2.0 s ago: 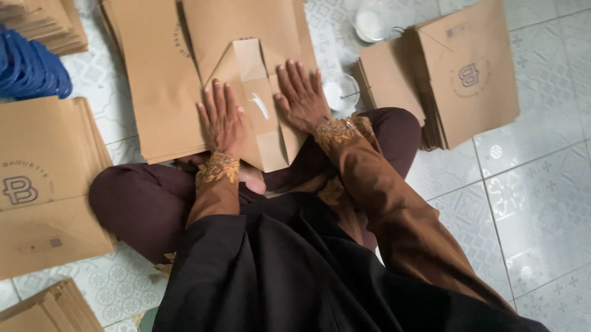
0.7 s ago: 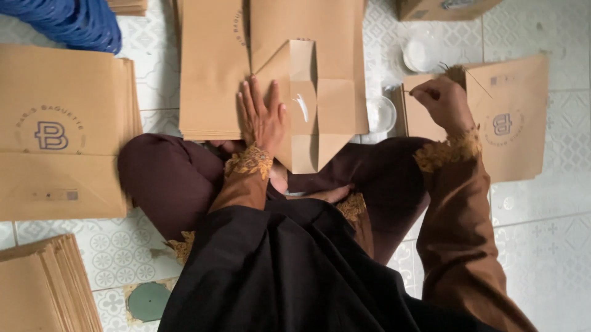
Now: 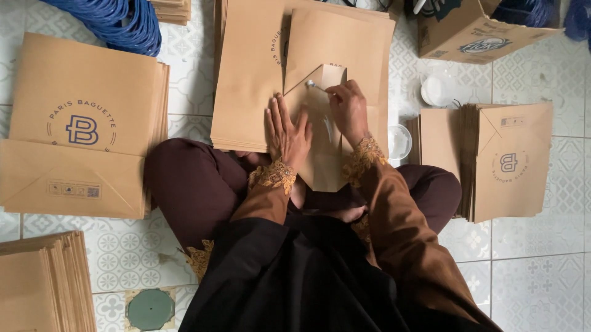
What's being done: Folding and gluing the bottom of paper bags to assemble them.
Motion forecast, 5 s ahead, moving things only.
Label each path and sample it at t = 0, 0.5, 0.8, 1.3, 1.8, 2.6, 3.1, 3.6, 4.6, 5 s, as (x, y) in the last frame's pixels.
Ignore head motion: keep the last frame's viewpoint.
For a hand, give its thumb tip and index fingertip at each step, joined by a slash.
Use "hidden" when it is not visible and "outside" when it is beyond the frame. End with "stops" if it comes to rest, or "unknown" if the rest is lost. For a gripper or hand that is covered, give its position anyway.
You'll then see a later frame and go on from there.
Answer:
small glue brush: (323, 89) (336, 79) (305, 101) (312, 99) (347, 69) (353, 79) (365, 73) (385, 104) (364, 74) (375, 92)
right hand: (330, 96)/(326, 91) (340, 87)/(337, 82) (315, 106)/(310, 101) (319, 104)/(314, 99) (353, 78)/(349, 73) (354, 86)/(352, 83) (373, 85)/(369, 79) (397, 104)/(391, 103) (373, 76)/(370, 75) (385, 90)/(382, 90)

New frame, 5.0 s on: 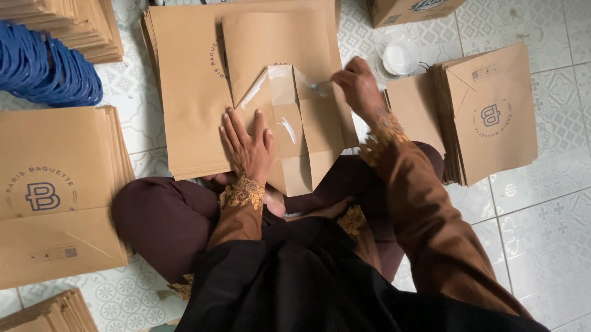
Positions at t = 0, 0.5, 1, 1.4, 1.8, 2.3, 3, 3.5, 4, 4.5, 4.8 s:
brown Paris Baguette paper bag: (283, 96) (281, 95) (283, 111) (283, 110) (282, 111) (281, 113) (286, 116) (287, 116) (291, 115) stops
small glue brush: (327, 83) (353, 95) (343, 168) (329, 185) (326, 186) (326, 190) (305, 194) (298, 193) (286, 173) (275, 166) (290, 179)
right hand: (335, 78)/(332, 79) (363, 99)/(361, 95) (355, 177)/(352, 170) (341, 193)/(337, 186) (338, 191)/(334, 184) (339, 194)/(335, 187) (314, 207)/(312, 198) (309, 208)/(306, 200) (301, 177)/(296, 174) (290, 162)/(282, 162) (304, 169)/(295, 171)

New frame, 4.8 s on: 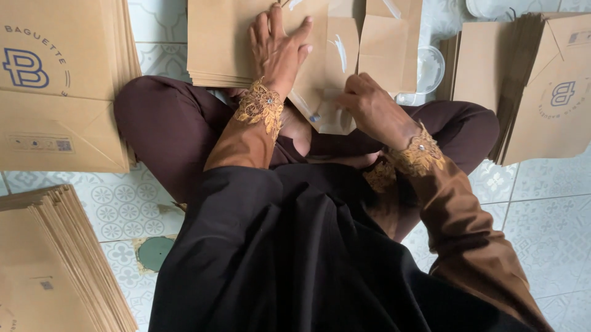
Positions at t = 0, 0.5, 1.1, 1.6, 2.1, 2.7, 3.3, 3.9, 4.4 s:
brown Paris Baguette paper bag: (343, 33) (342, 32) (342, 33) (342, 32) (341, 33) (341, 33) (341, 29) (335, 21) (339, 22)
small glue brush: (326, 110) (322, 104) (327, 117) (327, 105) (328, 106) (333, 116) (366, 86) (421, 43) hidden
left hand: (308, 45)/(309, 17) (307, 44)/(308, 17) (306, 45)/(308, 17) (306, 46)/(308, 20) (305, 47)/(308, 21) (305, 46)/(307, 20) (300, 40)/(306, 19) (292, 38)/(286, 7) (290, 40)/(289, 17)
right hand: (345, 101)/(334, 101) (336, 97)/(329, 97) (345, 115)/(335, 113) (343, 100)/(333, 97) (342, 104)/(333, 99) (343, 113)/(336, 110) (403, 99)/(388, 88) (412, 47)/(421, 30) (372, 52)/(382, 31)

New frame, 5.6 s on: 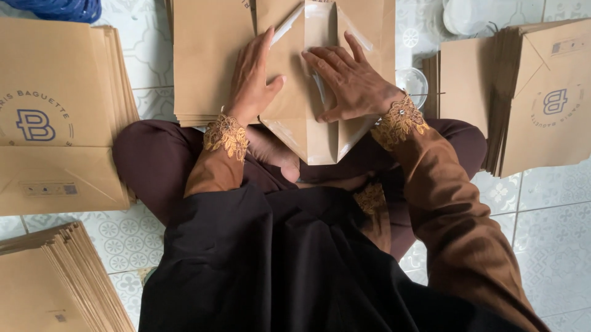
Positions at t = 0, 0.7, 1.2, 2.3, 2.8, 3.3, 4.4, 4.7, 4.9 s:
brown Paris Baguette paper bag: (320, 53) (320, 57) (319, 61) (311, 55) (310, 58) (314, 53) (319, 52) (317, 49) (310, 43)
left hand: (280, 76)/(270, 28) (272, 67)/(269, 32) (267, 67)/(272, 51) (274, 78)/(279, 63) (269, 88)/(277, 64) (287, 104)/(295, 84) (294, 121)/(291, 110) (299, 110)/(297, 70) (302, 102)/(304, 71)
right hand: (320, 124)/(304, 55) (350, 80)/(354, 21) (362, 65)/(365, 53) (324, 78)/(316, 55) (349, 76)/(342, 63) (343, 112)/(331, 88) (347, 126)/(353, 108) (344, 110)/(368, 67) (324, 112)/(334, 82)

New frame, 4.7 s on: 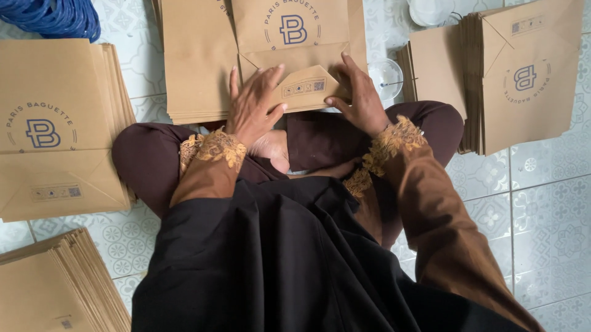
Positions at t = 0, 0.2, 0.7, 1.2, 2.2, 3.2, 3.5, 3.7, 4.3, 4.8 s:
brown Paris Baguette paper bag: (295, 44) (287, 39) (288, 35) (289, 36) (296, 39) (291, 27) (289, 29) (290, 26) (291, 17) (291, 9)
left hand: (283, 105)/(277, 65) (286, 97)/(284, 65) (285, 96)/(283, 65) (282, 93)/(281, 66) (264, 134)/(258, 107) (297, 92)/(291, 60) (295, 90)/(289, 59) (296, 91)/(290, 58) (285, 75)/(262, 46) (274, 65)/(255, 36)
right hand: (326, 102)/(344, 58) (307, 104)/(313, 74) (288, 101)/(291, 69) (332, 105)/(336, 78) (290, 103)/(315, 52) (332, 69)/(349, 38) (317, 53)/(333, 22) (344, 72)/(360, 43) (339, 21)/outside (289, 33)/(294, 1)

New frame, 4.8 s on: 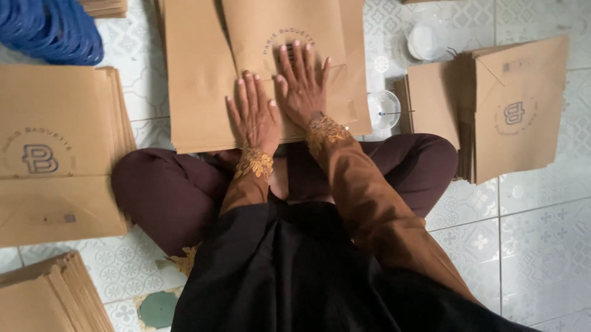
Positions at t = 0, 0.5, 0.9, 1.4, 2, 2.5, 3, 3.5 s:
brown Paris Baguette paper bag: (290, 55) (295, 51) (293, 57) (295, 64) (288, 57) (294, 62) (287, 61) (277, 56)
left hand: (273, 104)/(256, 78) (276, 98)/(242, 78) (280, 101)/(246, 81) (285, 100)/(268, 78) (264, 23)/(236, 0) (255, 49)/(229, 27) (247, 57)/(229, 33) (311, 13)/outside
right hand: (287, 76)/(293, 47) (339, 66)/(355, 45) (331, 79)/(346, 54) (314, 94)/(324, 67) (289, 98)/(288, 71) (292, 105)/(291, 76) (271, 30)/(273, 0) (294, 19)/outside

